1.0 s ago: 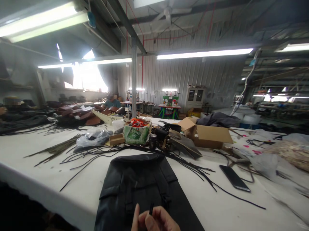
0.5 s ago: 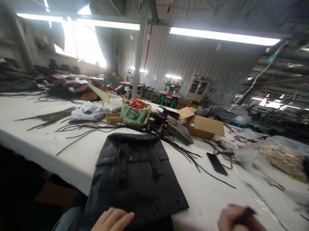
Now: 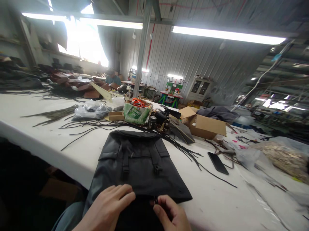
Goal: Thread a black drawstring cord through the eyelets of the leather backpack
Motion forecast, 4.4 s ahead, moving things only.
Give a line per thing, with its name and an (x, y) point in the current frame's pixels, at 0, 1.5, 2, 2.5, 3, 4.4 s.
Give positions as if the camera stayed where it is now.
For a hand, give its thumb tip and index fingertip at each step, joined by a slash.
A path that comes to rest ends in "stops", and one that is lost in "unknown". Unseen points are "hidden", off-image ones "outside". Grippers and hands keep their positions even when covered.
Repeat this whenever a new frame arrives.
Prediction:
black leather backpack: (136, 173) (133, 167) (134, 169) (133, 170) (133, 169) (135, 173)
black drawstring cord: (156, 201) hidden (131, 194) (127, 195) (122, 197) (153, 191)
left hand: (121, 201)/(135, 200) (122, 191)/(126, 192) (123, 191)/(128, 187) (123, 194)/(129, 188) (116, 193)/(117, 200) (146, 204)/(152, 198)

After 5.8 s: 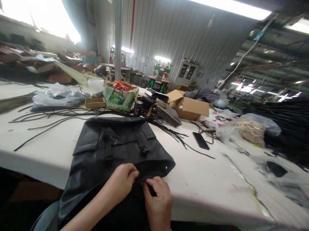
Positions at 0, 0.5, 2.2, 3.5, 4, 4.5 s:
black drawstring cord: (142, 182) (142, 180) (113, 151) hidden (152, 94) (139, 92)
left hand: (138, 173)/(138, 179) (140, 177)/(143, 173) (117, 107)/(119, 108) unknown

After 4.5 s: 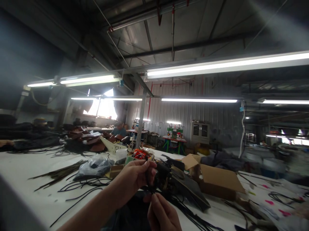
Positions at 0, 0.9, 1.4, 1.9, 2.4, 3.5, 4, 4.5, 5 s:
black leather backpack: (133, 217) (133, 217) (133, 217) (133, 217) (133, 217) (133, 217) outside outside outside
black drawstring cord: (150, 183) (159, 157) (158, 150) (148, 153) (128, 194) hidden outside outside outside
left hand: (153, 163)/(155, 166) (158, 124)/(161, 126) (155, 127)/(159, 129) (152, 129)/(158, 131) (136, 169)/(145, 172) outside outside outside outside
right hand: (155, 194)/(146, 206) (157, 151)/(152, 159) (160, 152)/(155, 162) (161, 160)/(154, 166) (211, 216)/(220, 214) unknown

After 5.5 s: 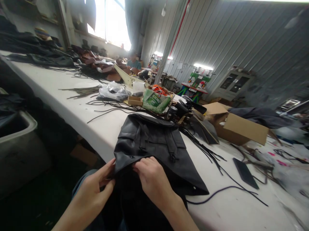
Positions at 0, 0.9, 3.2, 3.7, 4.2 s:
left hand: (116, 177)/(117, 158) (115, 179)/(113, 163) unknown
right hand: (139, 167)/(131, 169) (127, 176)/(126, 180) (132, 168)/(129, 178) (128, 177)/(125, 179) (129, 177)/(125, 178)

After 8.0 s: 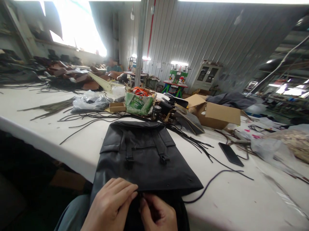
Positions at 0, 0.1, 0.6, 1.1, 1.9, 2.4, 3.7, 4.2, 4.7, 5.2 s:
black leather backpack: (144, 167) (144, 168) (143, 169) (143, 169) (144, 174) (140, 177) stops
black drawstring cord: (208, 186) (208, 187) (209, 189) (209, 187) (141, 181) (167, 170) (146, 186) (157, 173) (138, 169) (209, 191)
left hand: (132, 192)/(139, 192) (133, 189)/(138, 191) (133, 191)/(139, 190) (134, 192)/(139, 191) (147, 160)/(148, 167) (191, 147)/(188, 154) (87, 207)/(90, 203) (80, 182)/(89, 183) (143, 165)/(138, 154) unknown
right hand: (143, 199)/(139, 200) (143, 199)/(140, 200) (142, 193)/(137, 200) (143, 191)/(137, 202) (141, 196)/(142, 213) (155, 195)/(160, 180) (156, 171)/(156, 173) (163, 156)/(161, 157) (159, 158)/(159, 156) (207, 194)/(215, 206)

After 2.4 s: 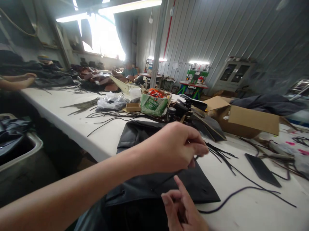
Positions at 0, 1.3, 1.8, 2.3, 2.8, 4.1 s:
black leather backpack: (159, 181) (159, 181) (159, 181) (159, 181) (159, 181) (151, 171)
black drawstring cord: (181, 170) (158, 184) (169, 173) (150, 167) (229, 205) (221, 204)
left hand: (207, 151)/(204, 157) (107, 191)/(109, 189) (102, 169)/(109, 172) (156, 163)/(151, 153) unknown
right hand: (167, 193)/(172, 181) (168, 172)/(168, 174) (177, 157)/(174, 158) (172, 160)/(172, 158) (226, 207)/(235, 223) (237, 194)/(227, 176)

